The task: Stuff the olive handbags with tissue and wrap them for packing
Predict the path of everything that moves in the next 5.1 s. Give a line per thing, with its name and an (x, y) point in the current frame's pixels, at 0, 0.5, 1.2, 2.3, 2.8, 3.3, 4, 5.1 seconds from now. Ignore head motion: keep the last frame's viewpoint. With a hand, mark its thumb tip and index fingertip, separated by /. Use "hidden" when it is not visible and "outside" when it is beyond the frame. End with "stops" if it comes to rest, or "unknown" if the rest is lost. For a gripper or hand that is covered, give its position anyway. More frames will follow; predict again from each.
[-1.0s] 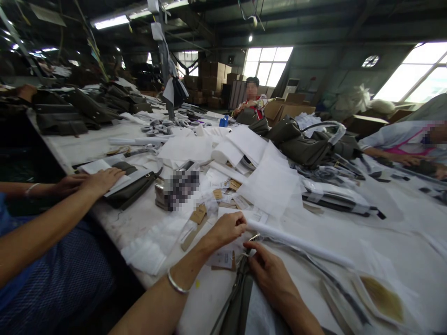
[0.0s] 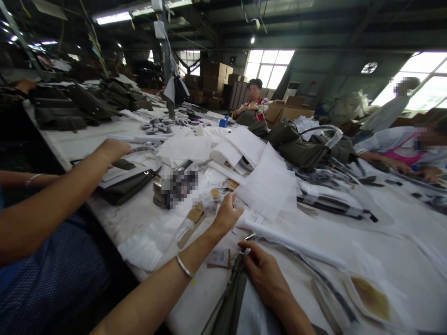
large white foam sheet: (269, 184) (273, 184) (287, 201) hidden hidden hidden (312, 224) (312, 224)
left hand: (240, 207)/(236, 194) (252, 195)/(252, 182) (275, 218)/(279, 211) unknown
right hand: (246, 256)/(238, 246) (247, 257)/(238, 247) (248, 259)/(238, 248) (247, 260)/(238, 246) (246, 259)/(237, 247) (247, 260)/(238, 246) (246, 260)/(237, 246) (282, 234)/(295, 223)

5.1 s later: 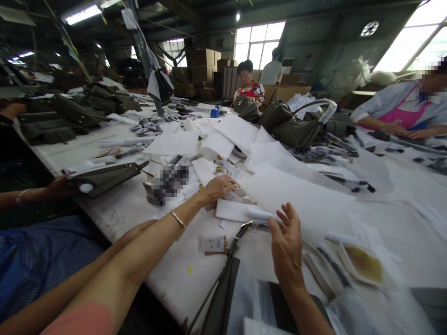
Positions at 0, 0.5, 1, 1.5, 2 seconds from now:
folded white foam strip: (205, 172) (205, 172) (206, 168) (229, 177) (243, 185)
left hand: (233, 187)/(237, 186) (253, 238)/(256, 231) (217, 186)/(216, 174) (218, 172)/(214, 164) (231, 179)/(228, 168)
right hand: (273, 217)/(287, 204) (274, 217)/(273, 208) (249, 231)/(242, 227) stops

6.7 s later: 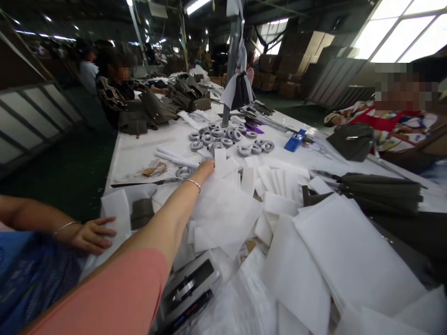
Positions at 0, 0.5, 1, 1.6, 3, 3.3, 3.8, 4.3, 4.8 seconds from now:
coiled wrapped shoulder strap: hidden (201, 158) (212, 245) hidden hidden hidden hidden hidden hidden

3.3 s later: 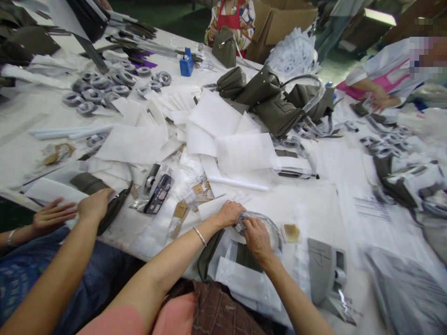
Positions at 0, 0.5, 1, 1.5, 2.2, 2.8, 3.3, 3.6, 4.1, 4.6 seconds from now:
coiled wrapped shoulder strap: (244, 224) (251, 230) (243, 220) (244, 221) (246, 223) (251, 222) (250, 222) (249, 223) (252, 218) (239, 220)
left hand: (241, 214)/(245, 213) (236, 209)/(237, 209) (231, 212)/(236, 209) (230, 200)/(232, 198) (242, 214)/(242, 216) (251, 229)/(246, 231) (245, 220)/(248, 213) (244, 215)/(248, 214) (248, 215)/(250, 212) unknown
right hand: (247, 228)/(242, 223) (253, 223)/(251, 222) (249, 218)/(248, 209) (249, 218)/(248, 213) (254, 223)/(254, 218) (260, 226)/(257, 228) (249, 233)/(249, 233) (251, 236)/(248, 237) (257, 219)/(250, 219) (249, 217)/(245, 220)

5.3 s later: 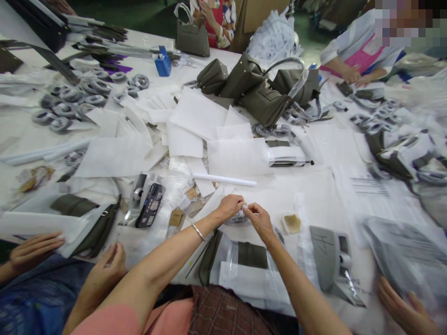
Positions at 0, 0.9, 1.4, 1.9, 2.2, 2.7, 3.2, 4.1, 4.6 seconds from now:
coiled wrapped shoulder strap: (237, 215) (239, 218) (237, 215) (233, 220) (233, 218) (230, 220) (227, 221) stops
left hand: (243, 203)/(242, 208) (243, 222)/(244, 211) (241, 220)/(239, 212) (241, 221)/(238, 221) (241, 216)/(233, 218) (237, 208)/(233, 212) (236, 218)/(235, 214) (237, 212)/(236, 209) (241, 212)/(238, 212)
right hand: (244, 208)/(247, 213) (242, 217)/(244, 220) (242, 210)/(245, 213) (247, 203)/(248, 207) (249, 198)/(250, 200) (242, 217)/(241, 216) (244, 228)/(237, 224) (237, 223)/(234, 218) (238, 224)/(234, 221)

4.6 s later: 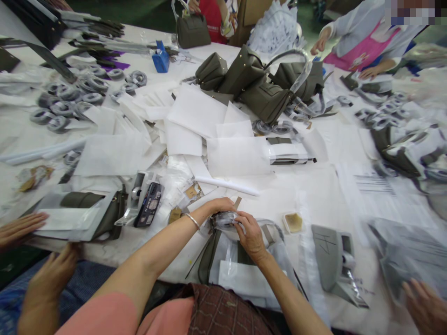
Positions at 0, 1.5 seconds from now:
left hand: (241, 212)/(238, 211) (236, 223)/(239, 215)
right hand: (237, 224)/(234, 220) (241, 224)/(241, 227)

